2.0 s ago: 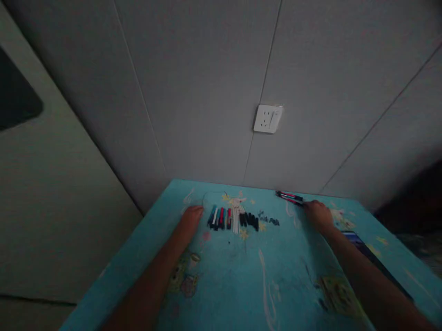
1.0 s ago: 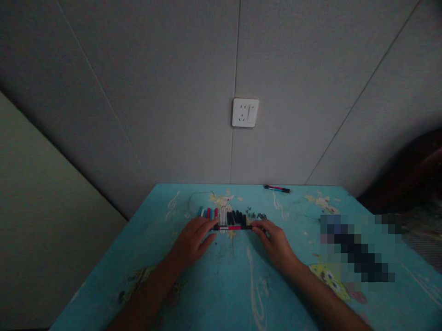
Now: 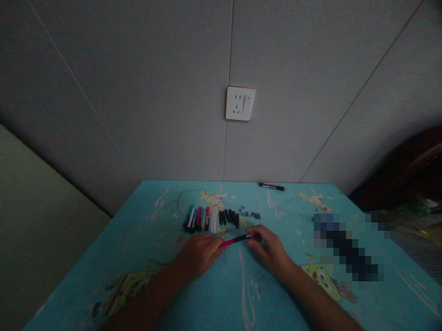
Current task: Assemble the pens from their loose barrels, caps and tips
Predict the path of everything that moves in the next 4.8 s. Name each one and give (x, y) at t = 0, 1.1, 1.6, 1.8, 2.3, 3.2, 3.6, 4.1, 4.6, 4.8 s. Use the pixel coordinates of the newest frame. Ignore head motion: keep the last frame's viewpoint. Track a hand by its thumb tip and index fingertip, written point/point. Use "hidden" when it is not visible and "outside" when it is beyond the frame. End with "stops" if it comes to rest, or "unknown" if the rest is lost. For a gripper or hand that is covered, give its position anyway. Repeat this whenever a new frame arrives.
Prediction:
pink pen barrel: (227, 243) (228, 242) (227, 242) (228, 243) (229, 245) (231, 250) (231, 252) (228, 248) stops
small silver pen tip: hidden hidden (255, 218) (256, 210) (247, 202) hidden hidden hidden hidden hidden
left hand: (223, 247)/(220, 247) (222, 248)/(222, 245) (223, 247)/(222, 245) (224, 249)/(225, 245) (224, 251)/(225, 247) (228, 255)/(222, 254) (226, 253)/(219, 264) (224, 252)/(215, 255) stops
right hand: (250, 241)/(246, 235) (250, 240)/(244, 237) (261, 224)/(255, 222) (260, 215)/(254, 212) (252, 208)/(246, 203) (244, 249)/(243, 251) (244, 252)/(242, 251) (241, 249)/(240, 245) (240, 252)/(237, 246) (239, 254)/(235, 239)

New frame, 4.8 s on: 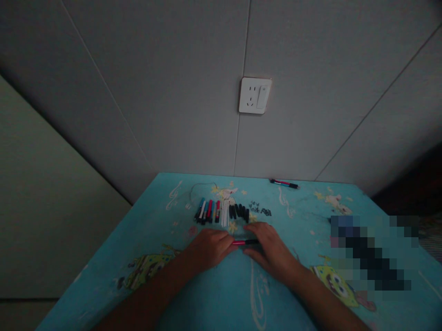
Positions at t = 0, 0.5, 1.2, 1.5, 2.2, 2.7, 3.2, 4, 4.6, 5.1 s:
pink pen barrel: (238, 243) (237, 240) (233, 233) (232, 225) (230, 221) (231, 224) (232, 224) (232, 226) (232, 223) (228, 220)
black pen grip: hidden hidden (261, 236) (261, 235) (274, 223) (277, 225) (276, 225) (305, 217) (274, 234) (282, 227)
white ink refill: hidden hidden (247, 237) (246, 233) (244, 229) (244, 232) (246, 230) (246, 233) (246, 231) (245, 226)
left hand: (235, 247)/(228, 247) (235, 245)/(230, 244) (232, 236)/(233, 235) (227, 236)/(240, 227) (228, 232)/(231, 225) (229, 234)/(230, 229) (229, 234)/(231, 228) (230, 235)/(232, 230) (229, 234)/(233, 226) (226, 230)/(230, 223)
right hand: (248, 249)/(245, 234) (252, 245)/(247, 244) (259, 237)/(255, 237) (260, 236)/(252, 235) (274, 224)/(266, 218) (269, 228)/(270, 225) (278, 221)/(274, 223) (307, 213)/(291, 213) (264, 234)/(258, 232) (272, 224)/(268, 224)

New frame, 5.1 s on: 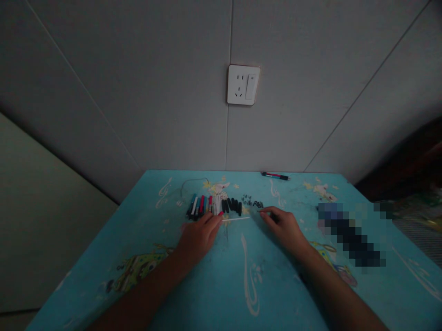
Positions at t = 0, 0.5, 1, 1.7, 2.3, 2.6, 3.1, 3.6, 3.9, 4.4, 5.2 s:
pink pen barrel: (221, 214) (220, 215) (188, 195) (211, 208) (218, 213) (221, 214) (226, 215) (236, 233) (237, 237) (232, 228) (222, 238)
black pen grip: (274, 217) (274, 207) (280, 210) (278, 212) (280, 208) (278, 209) (270, 211) (265, 219) (253, 238) (247, 238) (258, 223)
white ink refill: (236, 219) (232, 223) (191, 195) (212, 211) (215, 207) stops
left hand: (219, 224)/(223, 217) (220, 224)/(222, 220) (191, 202)/(190, 197) (220, 221)/(215, 214) (215, 223)/(219, 219) (217, 225)/(225, 215) (220, 225)/(224, 209) (228, 238)/(234, 231) (230, 240)/(233, 234) (225, 227)/(223, 215) (223, 226)/(228, 212)
right hand: (263, 215)/(261, 215) (266, 205)/(271, 205) (272, 205)/(273, 208) (270, 207)/(270, 210) (270, 206)/(273, 200) (271, 206)/(271, 200) (263, 213)/(262, 204) (257, 222)/(255, 217) (244, 243)/(239, 236) (238, 240)/(236, 241) (250, 221)/(245, 217)

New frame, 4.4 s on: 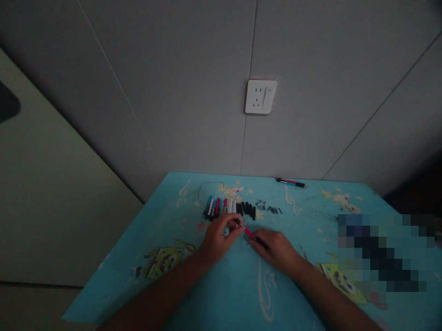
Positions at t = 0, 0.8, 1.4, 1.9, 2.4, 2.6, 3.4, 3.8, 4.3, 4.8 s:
pink pen barrel: (247, 231) (237, 239) (239, 246) (239, 246) (239, 247) (239, 246) (199, 201) (202, 208) (203, 204) (202, 208)
black pen grip: (261, 242) (272, 228) (261, 218) (258, 219) (255, 213) stops
left hand: (240, 229)/(238, 217) (238, 228)/(243, 215) (241, 233)/(248, 224) (241, 233)/(248, 224) (241, 233)/(248, 225) (241, 233)/(247, 223) (199, 195)/(199, 189) (203, 201)/(203, 193) (208, 201)/(210, 197) (249, 244)/(251, 241)
right hand: (252, 244)/(251, 244) (265, 226)/(260, 222) (258, 223)/(259, 206) (261, 226)/(257, 218) (260, 225)/(255, 219) (259, 223)/(254, 217) (253, 251)/(247, 250) (254, 248)/(251, 250) (256, 242)/(248, 241) (255, 240)/(251, 232)

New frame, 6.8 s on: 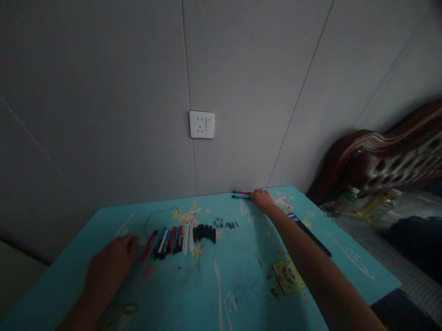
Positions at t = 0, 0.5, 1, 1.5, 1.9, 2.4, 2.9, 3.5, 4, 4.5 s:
blue pen with black grip: hidden (212, 224) (200, 256) (202, 256) (200, 260) (199, 258) (199, 256) (197, 262) (198, 257) (202, 260)
left hand: (137, 241)/(136, 243) (171, 245)/(174, 228) (190, 266)/(189, 262) (189, 269)/(191, 263) (188, 273)/(190, 268) (188, 270)/(189, 264) (185, 266)/(188, 258) (187, 271)/(187, 269) (182, 264)/(188, 253) (191, 266)/(186, 281)

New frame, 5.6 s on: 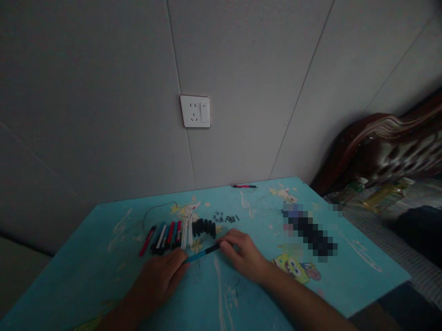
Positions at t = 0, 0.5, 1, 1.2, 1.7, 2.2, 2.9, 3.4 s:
small silver pen tip: hidden hidden hidden hidden (222, 238) (225, 223) (221, 220) hidden
left hand: (185, 265)/(186, 265) (187, 263)/(186, 265) (188, 264)/(185, 267) (188, 263)/(185, 266) (188, 261)/(184, 265) (189, 260)/(185, 265) (191, 262)/(186, 266) (192, 264)/(194, 257)
right hand: (222, 246)/(217, 251) (222, 246)/(217, 247) (223, 244)/(219, 241) (223, 245)/(219, 242) (224, 241)/(220, 238) (227, 227)/(226, 226) (226, 226)/(222, 220) (217, 254)/(216, 259)

